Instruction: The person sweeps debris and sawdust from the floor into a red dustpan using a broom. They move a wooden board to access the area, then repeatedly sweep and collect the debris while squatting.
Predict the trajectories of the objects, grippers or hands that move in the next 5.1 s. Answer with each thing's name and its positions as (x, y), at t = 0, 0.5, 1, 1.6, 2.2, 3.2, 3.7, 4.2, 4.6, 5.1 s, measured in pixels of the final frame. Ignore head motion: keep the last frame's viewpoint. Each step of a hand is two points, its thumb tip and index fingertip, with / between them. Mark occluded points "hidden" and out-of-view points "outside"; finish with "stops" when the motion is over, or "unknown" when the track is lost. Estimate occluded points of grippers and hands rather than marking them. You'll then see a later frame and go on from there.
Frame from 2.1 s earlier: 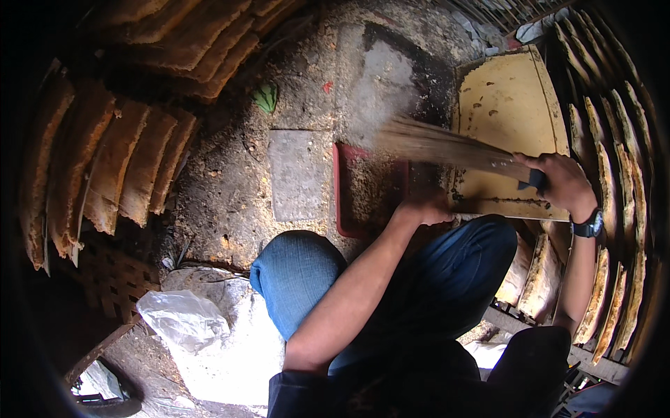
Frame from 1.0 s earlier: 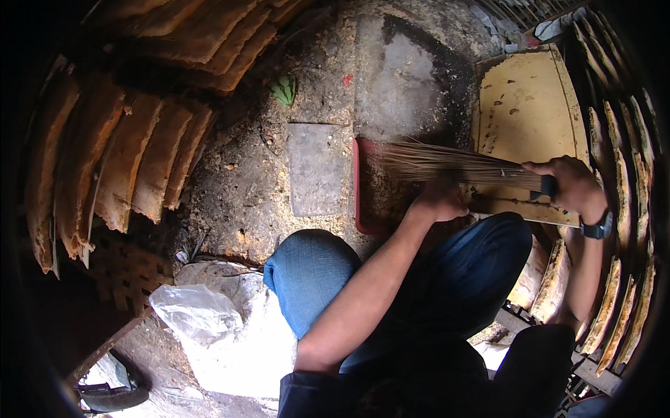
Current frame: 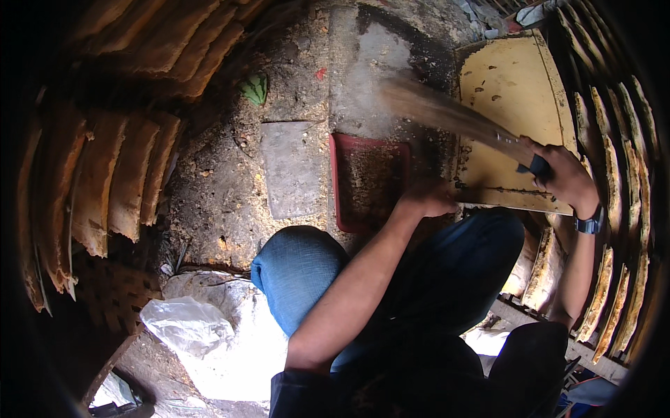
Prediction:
stick hand broom with dark wrapped handle: (469, 124) (404, 97) (333, 106) (343, 106) (358, 102) (350, 101) (348, 92) (353, 91) (361, 97) (378, 99)
red plastic dustpan: (370, 183) (370, 183) (371, 185) (370, 184) (383, 174) (391, 154) (393, 151) (393, 151) (401, 160) (395, 150)
left hand: (457, 206)/(449, 205) (431, 104)/(423, 122) (357, 113)/(356, 113) (358, 114)/(360, 117) (376, 114)/(376, 117) (372, 122)/(372, 123) (369, 126)/(370, 124) (379, 125)/(373, 124) (387, 128)/(378, 127) (402, 131)/(393, 131)
right hand: (543, 182)/(525, 138) (407, 149)/(409, 142) (376, 224)/(369, 226) (371, 218)/(365, 214) (361, 224)/(367, 217) (376, 194)/(372, 186) (379, 180)/(373, 175) (391, 177)/(380, 173) (405, 165)/(384, 165) (402, 172)/(391, 183)

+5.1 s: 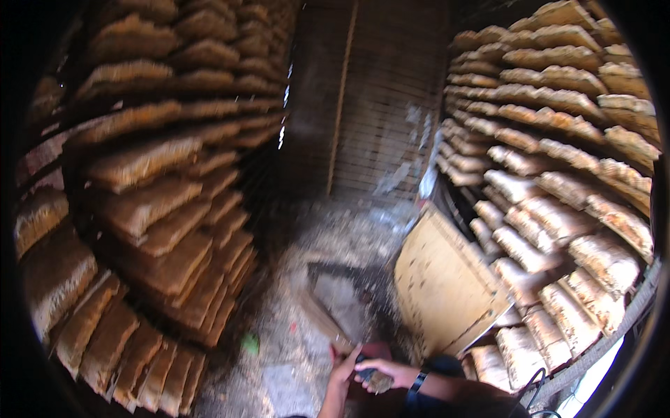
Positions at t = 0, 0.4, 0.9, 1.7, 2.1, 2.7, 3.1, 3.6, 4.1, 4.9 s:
stick hand broom with dark wrapped handle: (333, 332) (344, 341) (335, 331) (375, 304) (399, 296) (338, 306) (377, 304) (340, 318) (385, 314) (363, 325)
red plastic dustpan: (375, 353) (375, 353) (375, 353) (375, 353) (375, 353) (375, 353) (375, 353) (375, 353) (375, 363) (368, 381)
left hand: (356, 345)/(355, 347) (358, 347)/(344, 342) (343, 345)/(339, 343) (376, 361)/(379, 360) (367, 359)/(368, 357) (374, 358)/(375, 357) (377, 358)/(379, 357) (383, 363)/(384, 362) (364, 376)/(348, 381) (375, 403)/(363, 403)
right hand: (358, 368)/(357, 376) (367, 357)/(361, 363) (359, 359)/(357, 365) (409, 322)/(396, 302) (450, 309)/(433, 288) (374, 320)/(356, 303) (428, 310)/(407, 289) (373, 338)/(360, 319) (412, 347)/(416, 323) (403, 349)/(397, 325)

